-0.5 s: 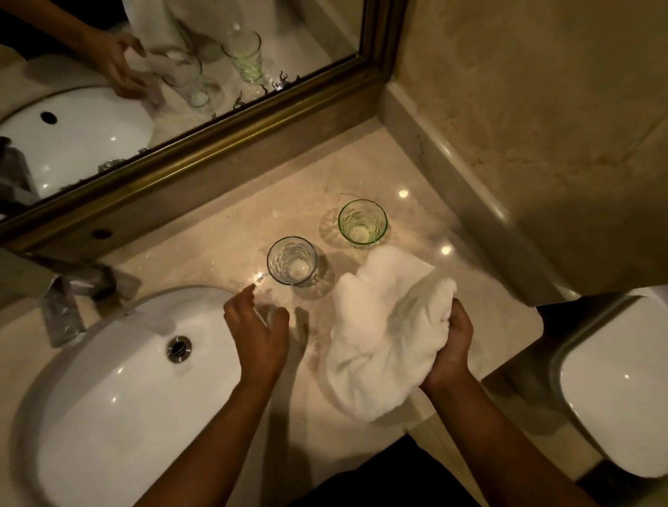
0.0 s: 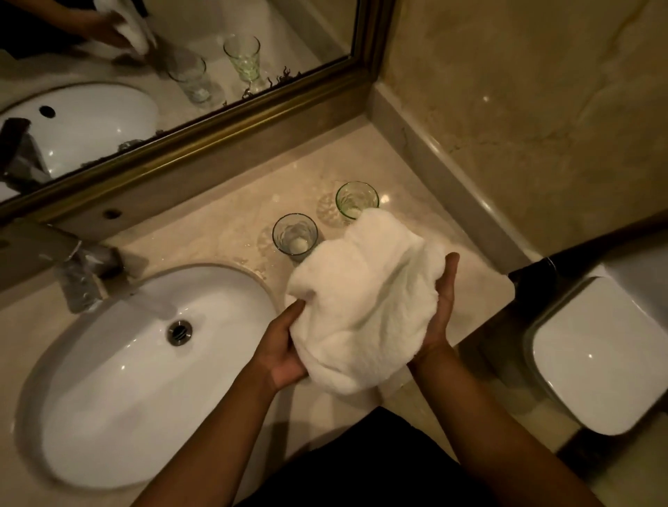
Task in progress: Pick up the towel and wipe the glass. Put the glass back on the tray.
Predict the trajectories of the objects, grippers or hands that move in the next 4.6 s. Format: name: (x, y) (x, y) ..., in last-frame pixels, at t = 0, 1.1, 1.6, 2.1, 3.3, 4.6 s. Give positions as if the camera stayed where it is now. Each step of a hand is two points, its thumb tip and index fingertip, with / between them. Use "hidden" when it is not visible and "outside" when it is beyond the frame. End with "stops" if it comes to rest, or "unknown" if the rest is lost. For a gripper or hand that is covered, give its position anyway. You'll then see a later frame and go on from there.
white towel: (365, 301) (361, 315) stops
clear bluish drinking glass: (295, 236) (295, 236) (295, 236) (298, 235) (181, 374) outside
green-tinted drinking glass: (356, 201) (356, 201) (356, 201) (356, 202) (256, 323) outside
left hand: (311, 298)/(333, 302) (315, 330)/(284, 309) (335, 344)/(318, 322) (316, 255)/(271, 213) (206, 396)/(161, 354) outside
right hand: (445, 253)/(401, 244) (422, 274)/(419, 251) (400, 281)/(405, 261) (344, 232)/(373, 188) (251, 353)/(271, 293) outside

